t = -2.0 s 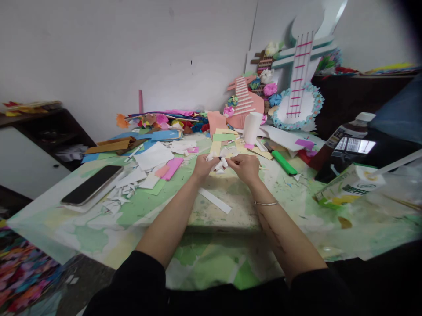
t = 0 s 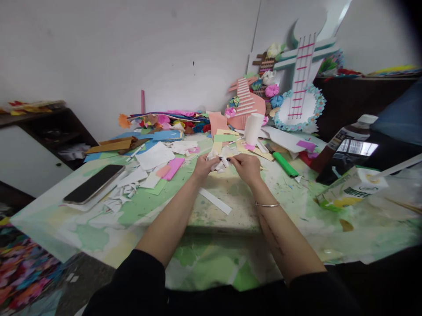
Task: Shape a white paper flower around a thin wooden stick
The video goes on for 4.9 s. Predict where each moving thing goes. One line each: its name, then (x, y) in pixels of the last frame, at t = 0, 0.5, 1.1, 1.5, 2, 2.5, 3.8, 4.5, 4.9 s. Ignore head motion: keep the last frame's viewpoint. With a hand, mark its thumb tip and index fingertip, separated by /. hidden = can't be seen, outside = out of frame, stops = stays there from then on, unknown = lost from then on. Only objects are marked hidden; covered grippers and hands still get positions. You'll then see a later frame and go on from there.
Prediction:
white paper flower: (220, 163) (213, 157) (221, 166) (221, 165) (220, 166) (221, 174) stops
thin wooden stick: (226, 158) (236, 156) (231, 158) (232, 158) (231, 159) (228, 162) (224, 159) stops
left hand: (222, 159)/(219, 159) (213, 155)/(211, 154) (222, 167)/(223, 160) (221, 166)/(222, 159) (221, 166)/(223, 160) (226, 163)/(227, 160) (226, 160)/(227, 158) (225, 163)/(225, 163) (224, 163)/(224, 163)
right hand: (230, 158)/(230, 162) (242, 156)/(240, 159) (243, 161)/(231, 150) (242, 160)/(232, 148) (243, 163)/(230, 152) (238, 164)/(224, 152) (236, 162)/(224, 156) (230, 160)/(224, 158) (227, 160)/(225, 160)

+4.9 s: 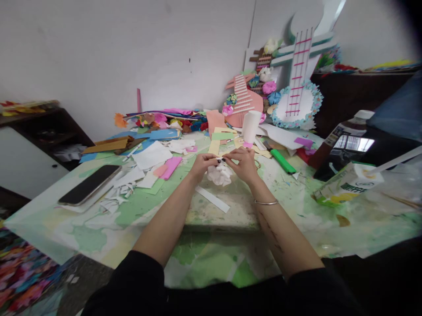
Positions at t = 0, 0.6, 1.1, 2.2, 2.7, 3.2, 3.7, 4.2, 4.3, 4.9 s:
white paper flower: (220, 174) (220, 172) (221, 172) (216, 158) (216, 148) stops
thin wooden stick: (219, 158) (220, 158) (222, 160) (219, 149) (218, 142) stops
left hand: (221, 161)/(221, 161) (223, 162)/(223, 158) (222, 160)/(223, 161) (216, 149)/(218, 151) (216, 142)/(216, 145) (215, 144)/(217, 146) (214, 147)/(217, 146) (213, 147)/(217, 146) (214, 147)/(217, 146) (218, 147)/(217, 144)
right hand: (224, 158)/(222, 159) (228, 159)/(224, 160) (227, 160)/(226, 164) (225, 151)/(218, 153) (223, 143)/(217, 144) stops

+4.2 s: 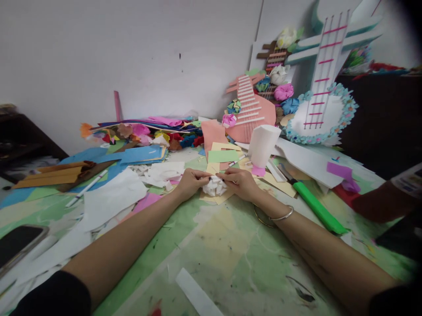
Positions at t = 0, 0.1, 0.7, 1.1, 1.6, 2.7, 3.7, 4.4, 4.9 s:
white paper flower: (214, 186) (214, 185) (213, 183) (213, 183) (213, 183) (214, 183) (210, 178) (216, 183) (216, 184)
left hand: (210, 180)/(215, 176) (210, 179)/(215, 176) (216, 183)/(215, 174) (215, 183)/(215, 175) (215, 182)/(216, 176) (216, 182)/(216, 176) (210, 177)/(208, 168) (216, 187)/(219, 178) (211, 185)/(220, 174)
right hand: (224, 179)/(215, 176) (224, 178)/(215, 176) (223, 176)/(215, 173) (224, 176)/(215, 173) (223, 177)/(215, 173) (224, 178)/(216, 172) (234, 172)/(224, 164) (219, 180)/(219, 162) (227, 183)/(218, 164)

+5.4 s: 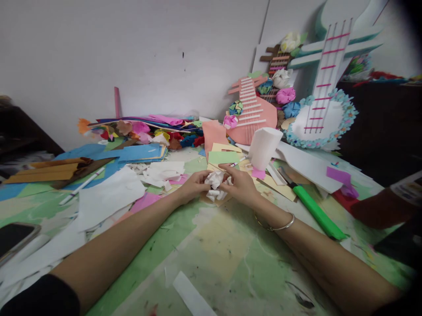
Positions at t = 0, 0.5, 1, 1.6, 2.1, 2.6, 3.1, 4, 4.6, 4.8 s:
thin wooden stick: hidden hidden hidden (219, 171) (222, 167) (220, 171) (212, 183) (222, 169) (221, 170) (224, 172)
left hand: (212, 190)/(220, 178) (221, 186)/(224, 178) (219, 187)/(221, 176) (216, 185)/(221, 177) (216, 185)/(220, 175) (218, 184)/(221, 178) (217, 184)/(215, 181) (217, 184)/(219, 173) (214, 183)/(214, 178) (214, 183)/(216, 178)
right hand: (220, 184)/(218, 166) (220, 185)/(220, 166) (224, 181)/(220, 166) (225, 181)/(223, 180) (225, 177)/(224, 170) (225, 179)/(223, 180) (227, 180)/(221, 182) (226, 178)/(220, 170) (230, 169)/(225, 168) (234, 171)/(228, 172)

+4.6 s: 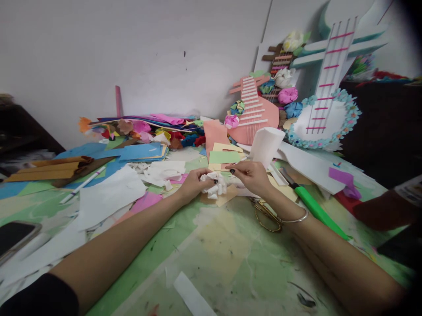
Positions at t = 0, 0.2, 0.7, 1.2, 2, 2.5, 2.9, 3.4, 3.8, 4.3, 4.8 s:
white paper flower: (215, 184) (215, 186) (216, 188) (218, 190) (220, 187) (220, 186) (220, 186) (221, 188) (216, 186) (222, 192) (220, 187)
left hand: (216, 183)/(216, 178) (215, 183)/(218, 178) (218, 185)/(220, 180) (220, 186)/(220, 176) (215, 176)/(217, 174) (214, 175)/(215, 169) (214, 174)/(218, 173) (217, 176)/(221, 174) (218, 180)/(221, 173) (220, 182)/(216, 168) (217, 176)/(220, 175)
right hand: (232, 169)/(227, 168) (235, 171)/(230, 172) (234, 175)/(219, 171) (237, 177)/(216, 173) (236, 174)/(217, 172) (234, 171)/(218, 173) (233, 171)/(218, 172) (224, 175)/(219, 168) (225, 175)/(221, 165) (225, 173)/(224, 165) (223, 174)/(231, 176)

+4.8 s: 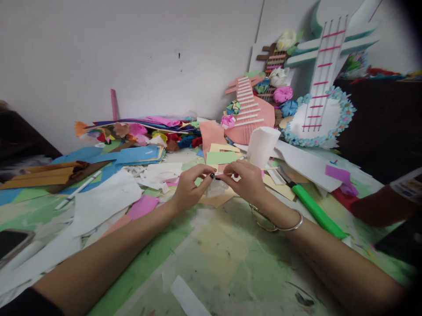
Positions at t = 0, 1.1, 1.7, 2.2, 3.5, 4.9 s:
white paper flower: (216, 188) (215, 193) (214, 190) (214, 186) (214, 181) (209, 179)
right hand: (219, 175)/(226, 176) (219, 177)/(226, 181) (222, 174)/(221, 174) (223, 175)/(212, 173) (224, 169)/(216, 171) (228, 171)/(211, 170)

